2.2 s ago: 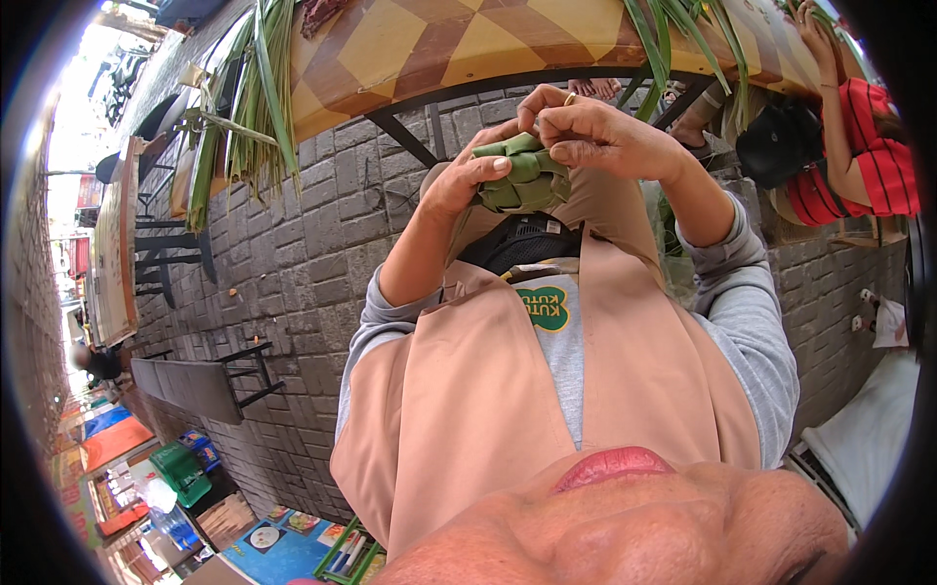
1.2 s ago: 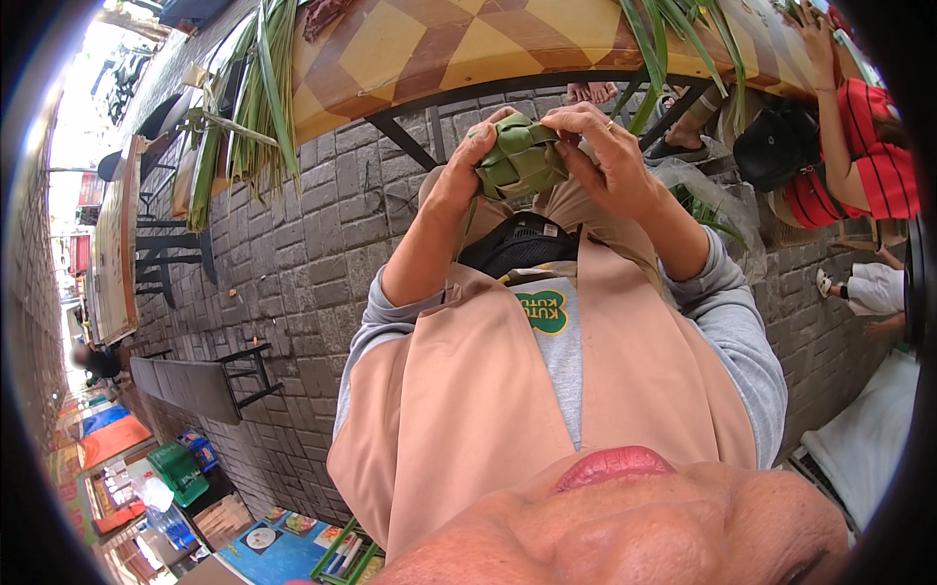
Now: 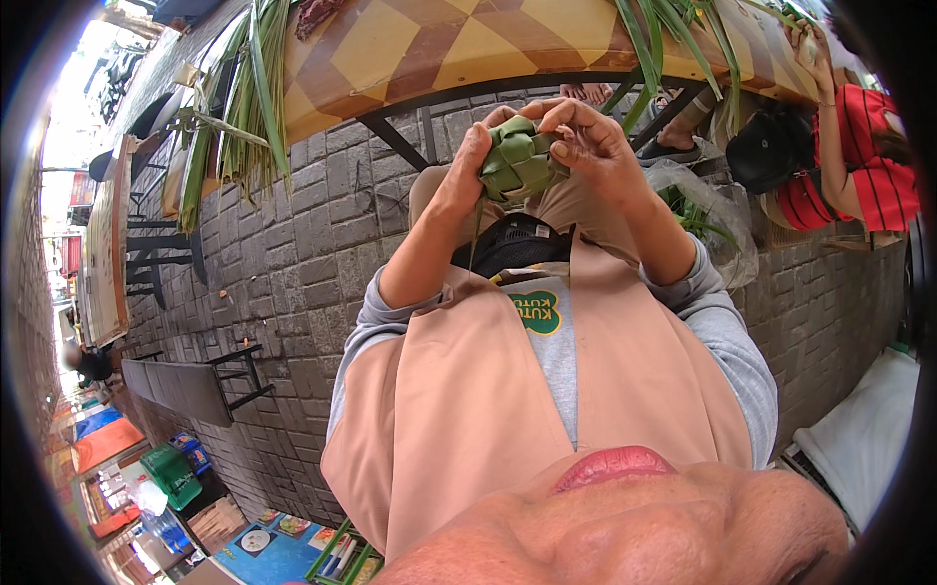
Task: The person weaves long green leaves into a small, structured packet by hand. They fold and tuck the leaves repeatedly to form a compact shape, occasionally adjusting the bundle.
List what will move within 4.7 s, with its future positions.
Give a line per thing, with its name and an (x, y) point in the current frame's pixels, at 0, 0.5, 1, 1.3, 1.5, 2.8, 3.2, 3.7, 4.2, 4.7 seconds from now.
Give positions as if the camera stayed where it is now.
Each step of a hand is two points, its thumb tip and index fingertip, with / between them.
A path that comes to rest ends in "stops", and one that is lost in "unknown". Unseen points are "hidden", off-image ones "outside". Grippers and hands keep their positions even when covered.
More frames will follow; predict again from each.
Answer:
woven green leaf packet: (517, 159) (529, 171) (545, 164) (545, 133) (563, 106) (492, 122) (463, 112) (532, 214) (545, 210) (550, 67)
left hand: (474, 120)/(529, 123) (505, 136)/(547, 117) (520, 124)/(561, 132) (513, 121)/(541, 127) (525, 142)/(516, 132) (433, 102)/(469, 88) (400, 92)/(425, 84) (548, 166)/(552, 170) (535, 185)/(550, 176) (225, 66)/(223, 58)
right hand: (554, 143)/(546, 132) (562, 156)/(571, 159) (555, 127)/(552, 116) (544, 143)/(549, 99) (564, 111)/(577, 75) (521, 117)/(526, 90) (500, 178)/(500, 146) (526, 158)/(514, 140) (566, 129)/(548, 151) outside/(571, 15)

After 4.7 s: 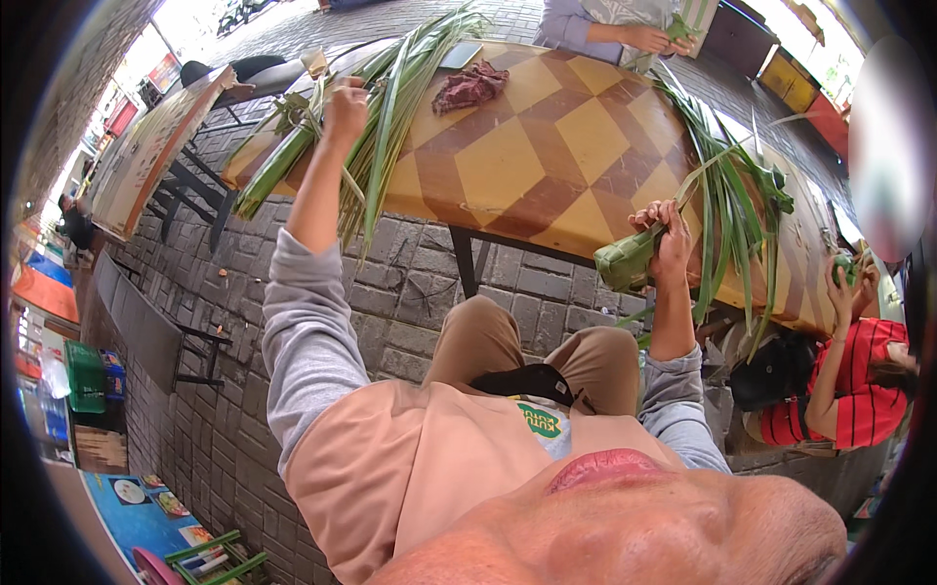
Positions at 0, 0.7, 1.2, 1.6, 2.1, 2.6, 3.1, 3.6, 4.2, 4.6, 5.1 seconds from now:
woven green leaf packet: (627, 260) (615, 267) (622, 270) (617, 267) (615, 265) (612, 264) (614, 264) (613, 265) (613, 264) (593, 320) (566, 407)
black smartphone: (338, 101) (338, 101) (356, 90) (319, 59) (545, 104) (606, 150) stops
thin pale leaf strip: (312, 126) (292, 91) (319, 82) (267, 77) (495, 75) (562, 96) (574, 103) (490, 70) (346, 80) hidden hidden
left hand: (358, 90)/(359, 80) (310, 117)/(302, 125) (333, 102)/(321, 103) (299, 93)/(290, 88) (513, 103)/(510, 103) (579, 151)/(575, 152) (568, 157)/(564, 150) (461, 79)/(464, 80) (350, 89)/(337, 75) (596, 299)/(596, 234) (573, 353)/(583, 345)
right hand: (674, 200)/(664, 221) (650, 208)/(634, 225) (657, 212)/(650, 234) (654, 204)/(645, 227) (650, 202)/(640, 223) (645, 201)/(636, 222) (644, 202)/(636, 225) (643, 205)/(637, 228) (642, 201)/(636, 223) (605, 269)/(595, 281) (566, 336)/(577, 332)

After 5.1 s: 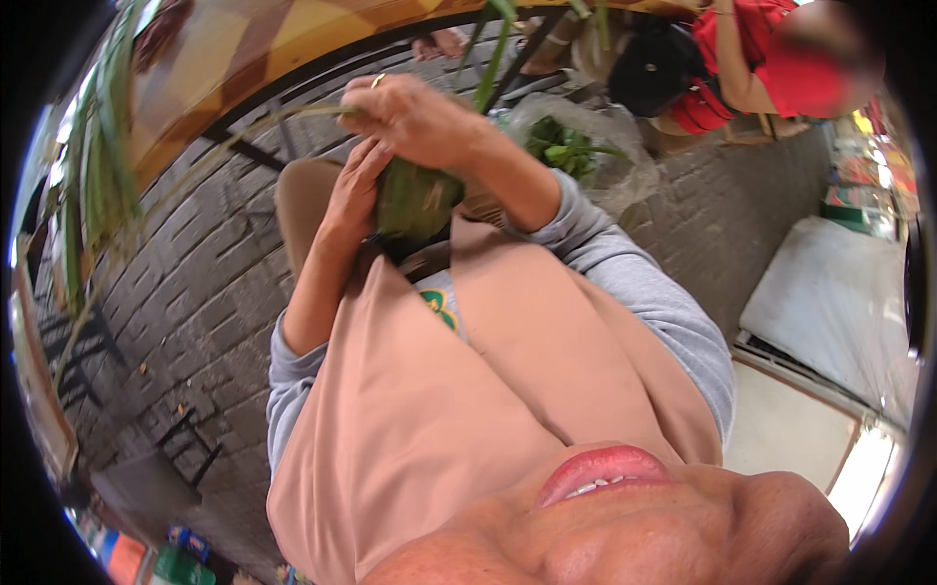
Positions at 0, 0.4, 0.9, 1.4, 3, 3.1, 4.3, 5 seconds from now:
woven green leaf packet: (414, 200) (416, 264) (303, 380) (332, 394) (396, 262) (393, 260) (363, 241) (342, 220)
left hand: (381, 141)/(393, 128) (348, 214)/(381, 214) (180, 418)/(192, 385) (287, 496)/(270, 445) (410, 253)/(386, 202) (409, 252)/(384, 199) (385, 223)/(355, 184) (349, 216)/(319, 183)
right hand: (344, 129)/(358, 117) (334, 179)/(330, 179) (419, 392)/(418, 409) (420, 403)/(413, 412) (396, 259)/(405, 251) (395, 262)/(404, 254) (397, 282)/(394, 274) (393, 288)/(382, 266)

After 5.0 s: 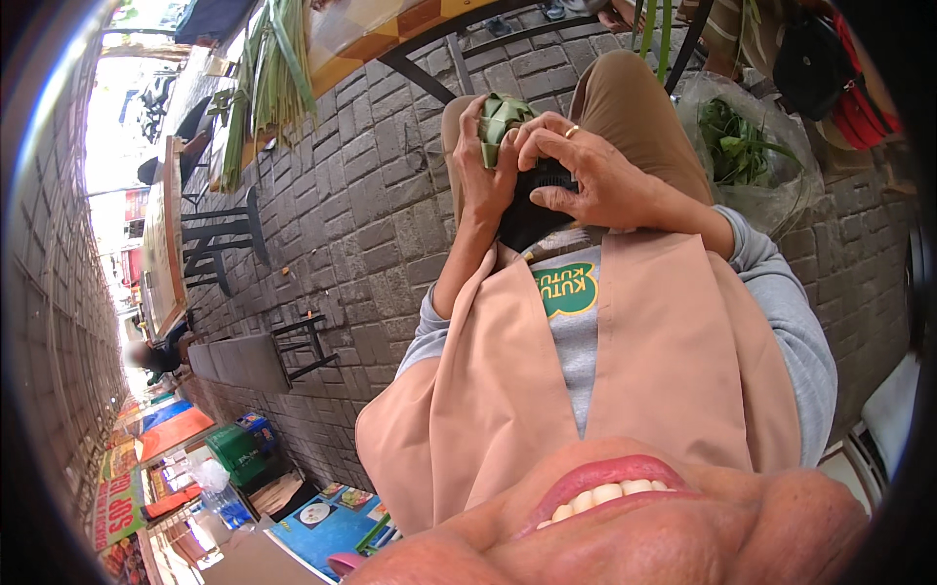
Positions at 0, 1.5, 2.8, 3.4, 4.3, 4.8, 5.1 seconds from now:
woven green leaf packet: (502, 126) (524, 35) (579, 77) (556, 49) (551, 42) (549, 45) (559, 49)
left hand: (511, 129)/(486, 99) (522, 60)/(503, 26) (579, 109)/(562, 55) (565, 81)/(546, 34) (557, 75)/(537, 29) (555, 76)/(534, 32) (564, 81)/(541, 31)
right hand: (540, 194)/(531, 165) (572, 21)/(565, 22) outside (594, 10)/(600, 11) (600, 99)/(607, 94) stops

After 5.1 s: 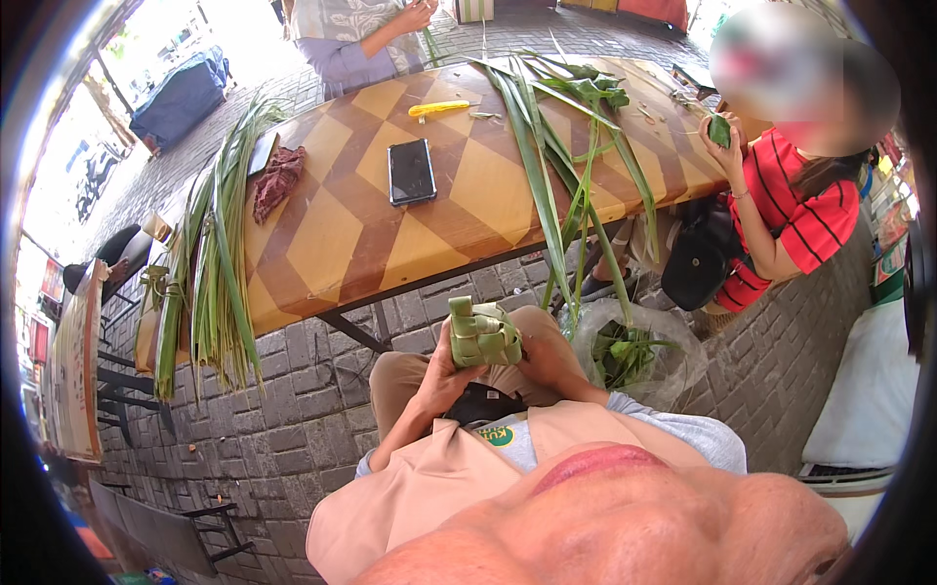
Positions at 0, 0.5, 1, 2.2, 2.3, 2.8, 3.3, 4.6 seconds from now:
woven green leaf packet: (483, 335) (484, 335) (474, 329) (417, 317) (427, 320) (442, 320) (471, 358) (447, 345)
left hand: (486, 366)/(468, 316) (487, 368)/(469, 315) (474, 361)/(457, 315) (436, 351)/(406, 308) (438, 354)/(405, 305) (443, 360)/(398, 295) (482, 384)/(444, 320) (412, 362)/(464, 314)
right hand: (509, 355)/(515, 347) (510, 354)/(515, 347) (509, 354)/(513, 349) (467, 401)/(470, 382) (468, 400)/(480, 383) (469, 393)/(484, 382) (499, 421)/(514, 400) (523, 368)/(501, 333)

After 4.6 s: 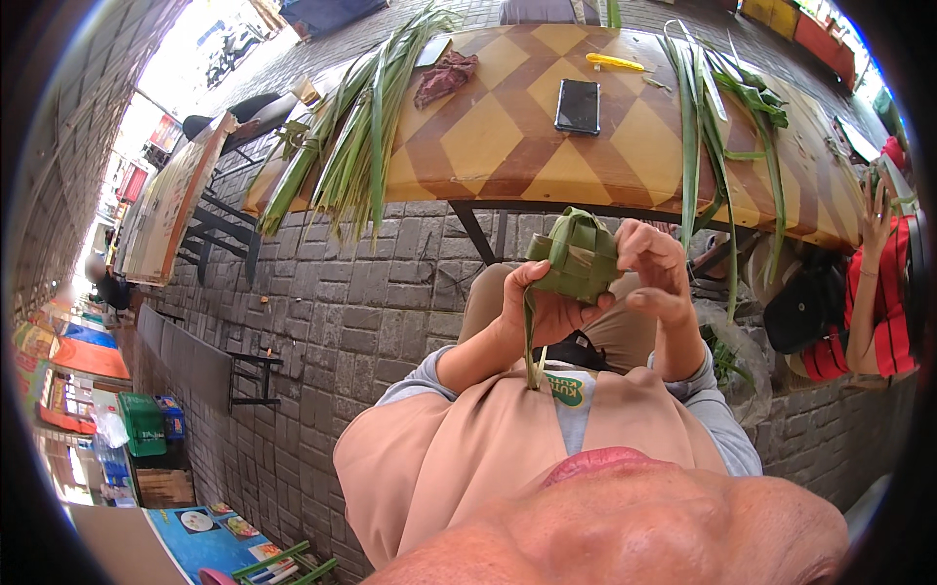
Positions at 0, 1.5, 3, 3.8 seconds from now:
woven green leaf packet: (574, 259) (566, 221) (558, 206) (561, 213)
left hand: (538, 259)/(598, 239) (583, 247)/(574, 188) (580, 238)/(593, 200) (546, 207)/(559, 168)
right hand: (637, 302)/(629, 263) (569, 244)/(574, 228) (585, 233)/(589, 231) (589, 235)/(612, 171)

